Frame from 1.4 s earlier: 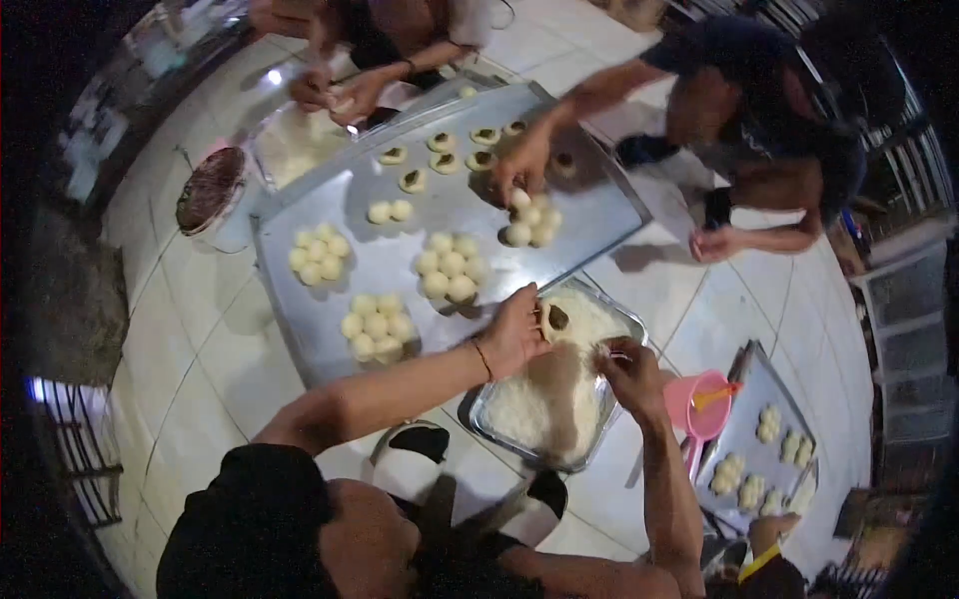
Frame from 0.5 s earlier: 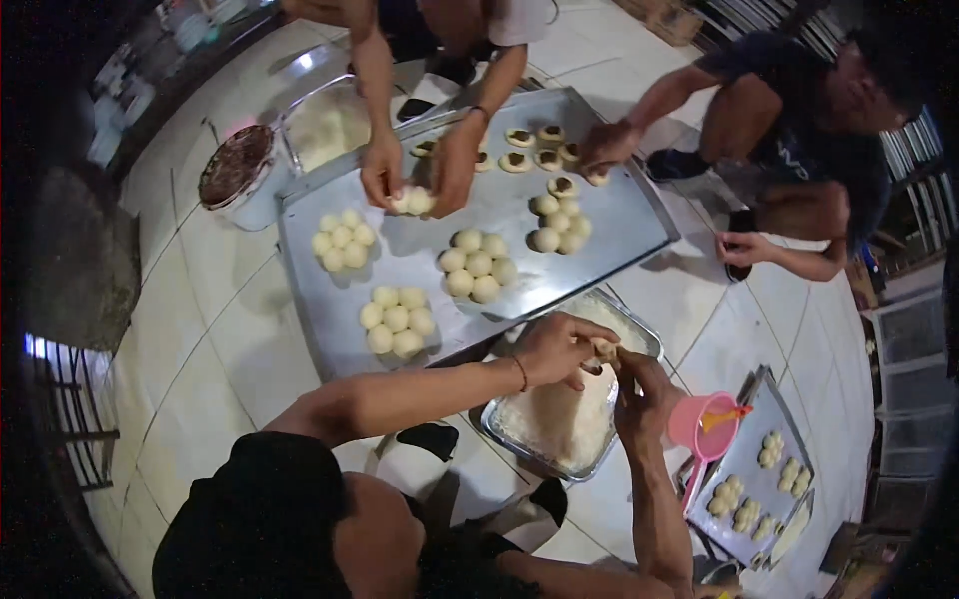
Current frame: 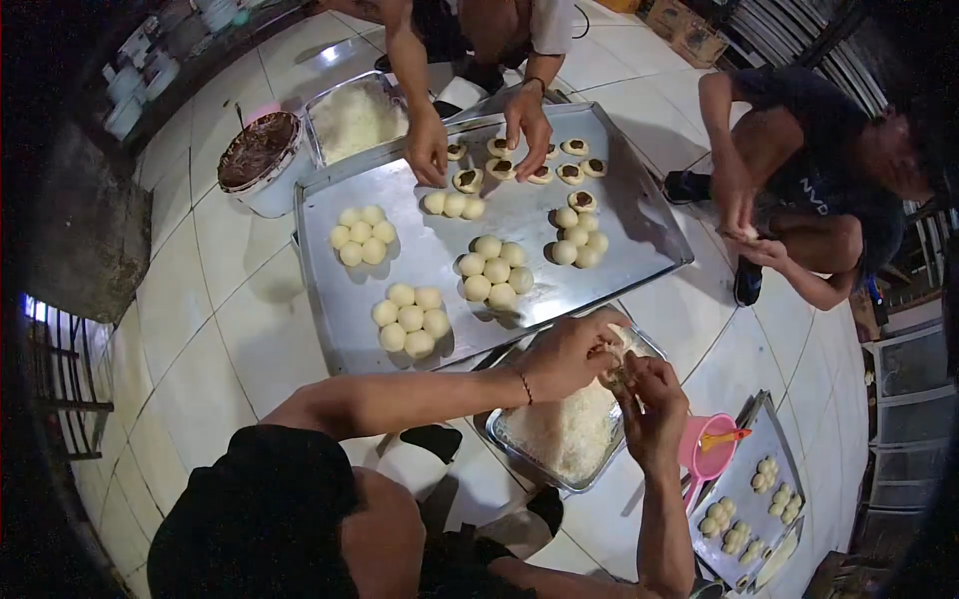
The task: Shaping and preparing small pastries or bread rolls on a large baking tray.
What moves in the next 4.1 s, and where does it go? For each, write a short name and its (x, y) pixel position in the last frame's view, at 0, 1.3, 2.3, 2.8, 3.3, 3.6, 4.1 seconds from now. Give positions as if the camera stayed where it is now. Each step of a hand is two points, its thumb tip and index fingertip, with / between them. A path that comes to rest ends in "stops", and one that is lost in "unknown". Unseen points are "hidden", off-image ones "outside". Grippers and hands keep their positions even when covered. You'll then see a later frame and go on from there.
filled dough piece: (620, 352) (651, 360) (601, 355) (557, 231) stops
filled dough piece: (539, 174) (539, 174) (539, 174) (539, 174) (539, 174) (543, 171) (584, 301)
left hand: (591, 365)/(620, 316) (638, 370)/(648, 334) (592, 341)/(601, 336) (541, 240)/(543, 211) (528, 207)/(517, 197) (546, 177)/(541, 173) (562, 270)/(585, 284)
right hand: (620, 386)/(625, 375) (651, 378)/(660, 357) (618, 374)/(617, 361) (631, 382)/(628, 370) (606, 412)/(606, 398) (608, 420)/(609, 406) (613, 416)/(616, 402)

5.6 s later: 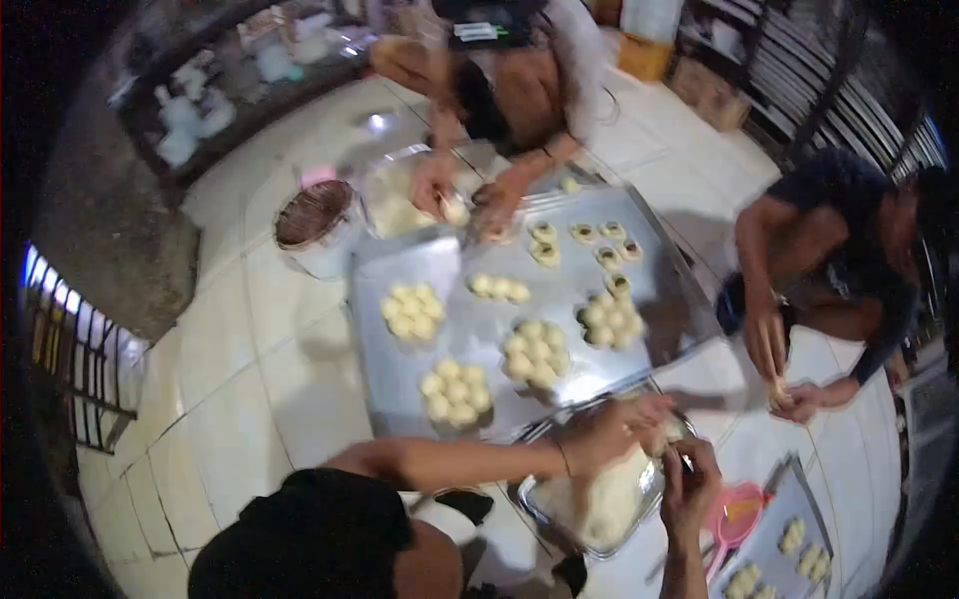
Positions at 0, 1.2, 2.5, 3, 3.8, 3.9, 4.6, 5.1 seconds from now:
filled dough piece: (664, 436) (674, 442) (583, 269) stops
filled dough piece: (545, 253) (545, 253) (551, 254) (625, 362) (656, 447) (651, 443) (675, 437) (674, 433)
left hand: (648, 434)/(660, 421) (667, 443)/(675, 441) (541, 246)/(541, 249) (606, 333)/(628, 348) (639, 445)/(661, 421) (631, 447)/(652, 426) (664, 448)/(682, 414) (667, 431)/(676, 400)
right hand: (670, 452)/(670, 446) (679, 462)/(681, 457) (631, 490)/(638, 477) (652, 487)/(654, 483) (647, 466)/(658, 443) (648, 466)/(661, 445) (674, 443)/(677, 432) (675, 444)/(675, 433)

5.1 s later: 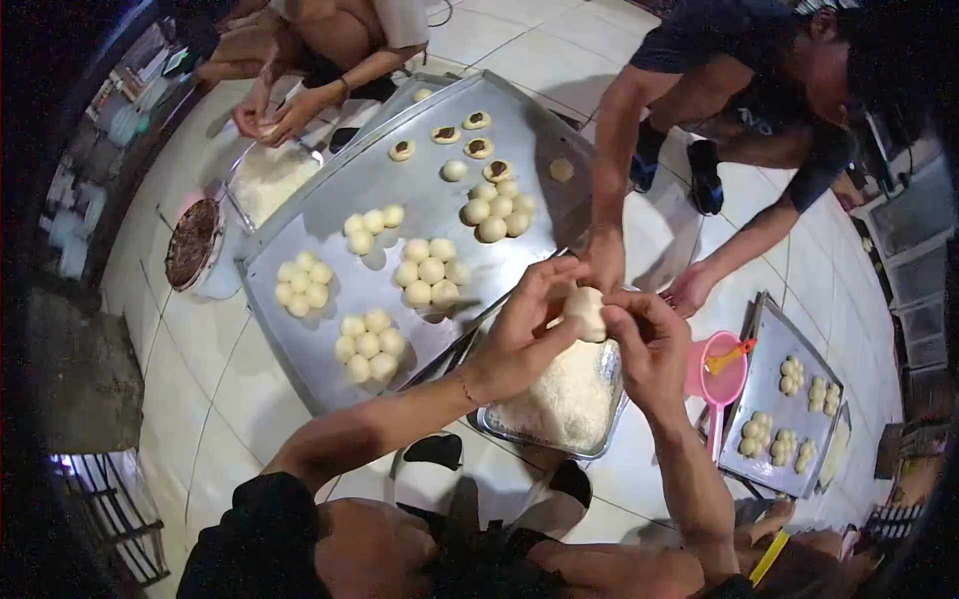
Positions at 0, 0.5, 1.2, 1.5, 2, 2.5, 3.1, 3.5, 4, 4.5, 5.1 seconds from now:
filled dough piece: (586, 313) (569, 295) (438, 173) stops
filled dough piece: (402, 150) (402, 150) (402, 150) (409, 149) (523, 217) (568, 322) (587, 324) (582, 306) (594, 308) (584, 300) (441, 144)
left hand: (580, 312)/(579, 273) (572, 298)/(582, 287) (439, 184)/(424, 159) (400, 161)/(400, 147) (501, 214)/(521, 206) (549, 307)/(566, 308) (564, 333)/(585, 315) (556, 318)/(573, 274) (578, 335)/(589, 290) (575, 310)/(592, 279) (446, 151)/(447, 125)
right hand: (601, 322)/(597, 310) (593, 307)/(592, 296) (607, 339)/(604, 326) (595, 394)/(592, 379) (613, 370)/(610, 361) (589, 337)/(589, 311) (599, 337)/(597, 314) (597, 333)/(596, 319) (613, 315)/(609, 301) (603, 306)/(602, 290) (583, 320)/(576, 305)

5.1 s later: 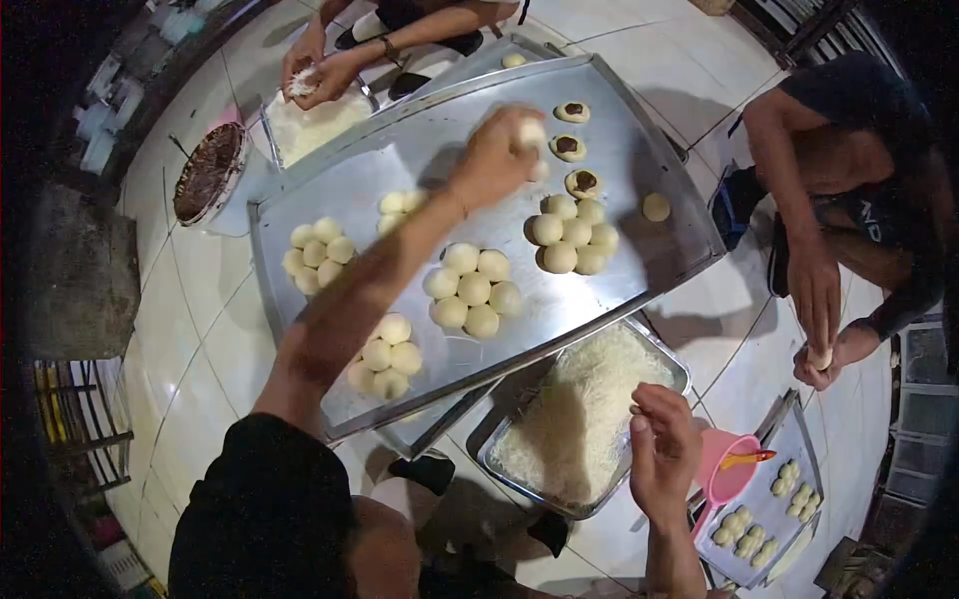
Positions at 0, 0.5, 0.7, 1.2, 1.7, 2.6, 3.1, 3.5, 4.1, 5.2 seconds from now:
filled dough piece: (572, 111) (572, 111) (581, 118) (578, 299) (613, 397) (649, 413) (649, 424) (652, 419) (607, 451) (501, 156)
left hand: (533, 145)/(543, 112) (540, 124)/(552, 117) (575, 135)/(584, 131) (555, 279)/(581, 288) (612, 393)/(621, 380) (630, 428)/(672, 386) (639, 447)/(666, 393) (639, 448)/(665, 407) (618, 441)/(639, 448) (484, 156)/(491, 143)
right hand: (634, 419)/(634, 401) (617, 439)/(626, 419) (603, 449)/(616, 434) (623, 436)/(630, 426) (625, 418)/(634, 390) (646, 442)/(654, 434) (663, 456)/(670, 440) (667, 468)/(670, 452) (624, 480)/(625, 459) (534, 184)/(550, 136)

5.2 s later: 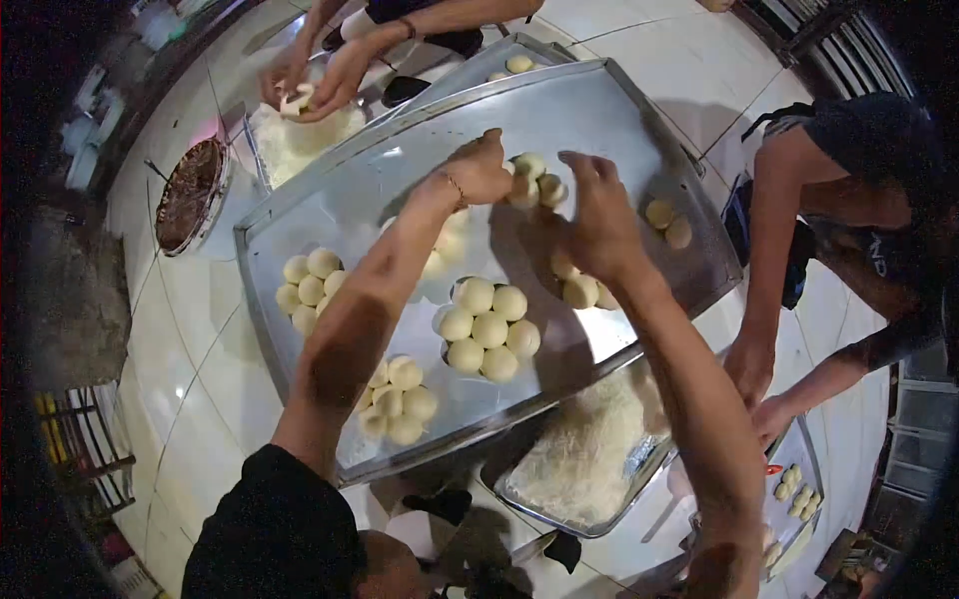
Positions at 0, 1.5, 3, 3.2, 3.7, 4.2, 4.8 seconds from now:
filled dough piece: (506, 169) (551, 129) hidden hidden hidden hidden hidden
small dough ball: (659, 214) (633, 103) hidden hidden hidden hidden hidden
cluster of dough balls: (309, 289) (309, 289) (317, 293) (338, 271) (320, 243) (308, 232) (312, 231)
left hand: (492, 172)/(498, 157) (339, 480)/(360, 442) (272, 269)/(288, 252) (321, 253)/(331, 237) (275, 220)/(276, 207) (295, 214)/(300, 205) (359, 338)/(373, 323)
right hand: (552, 211)/(570, 157) (628, 114)/(641, 101) (340, 309)/(358, 284) (330, 271)/(354, 257) (340, 217)/(342, 211) (289, 204)/(292, 198) (406, 390)/(430, 366)

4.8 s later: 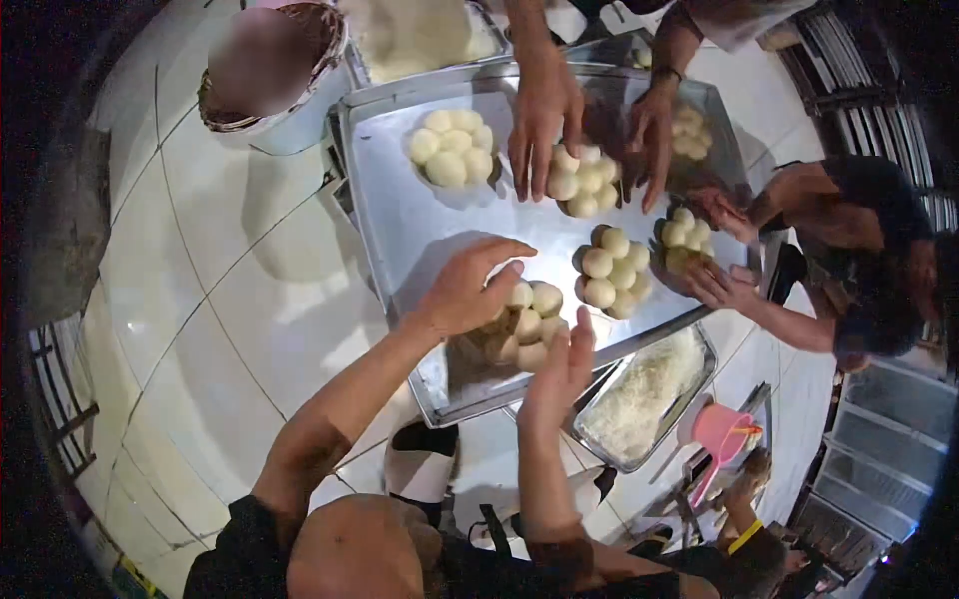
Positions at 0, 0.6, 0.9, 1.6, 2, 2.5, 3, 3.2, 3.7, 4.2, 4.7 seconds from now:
cluster of dough balls: (524, 320) (495, 290) (485, 298) stops
cluster of dough balls: (614, 271) (614, 271) (614, 271) (632, 234) (638, 248) (631, 249) (626, 257) stops
orange-handled pastry brush: hidden hidden hidden hidden hidden hidden (747, 428) (746, 431) (765, 460) (752, 310) (684, 272)
left hand: (513, 267)/(524, 254) (497, 271)/(489, 249) (427, 262)/(427, 226) (635, 231)/(632, 215) (644, 236)/(636, 216) (676, 286)/(698, 260) (395, 411)/(389, 412) (392, 451)/(394, 453) (468, 481)/(466, 472) (304, 353)/(284, 341) (325, 328)/(295, 337)
right hand: (562, 324)/(572, 303) (523, 280)/(514, 265) (475, 303)/(497, 255) (666, 269)/(665, 257) (668, 254)/(678, 245) (729, 393)/(736, 370) (721, 422)/(719, 412) (728, 429)/(724, 434) (761, 443)/(758, 440) (719, 307)/(722, 288) (665, 264)/(688, 250)

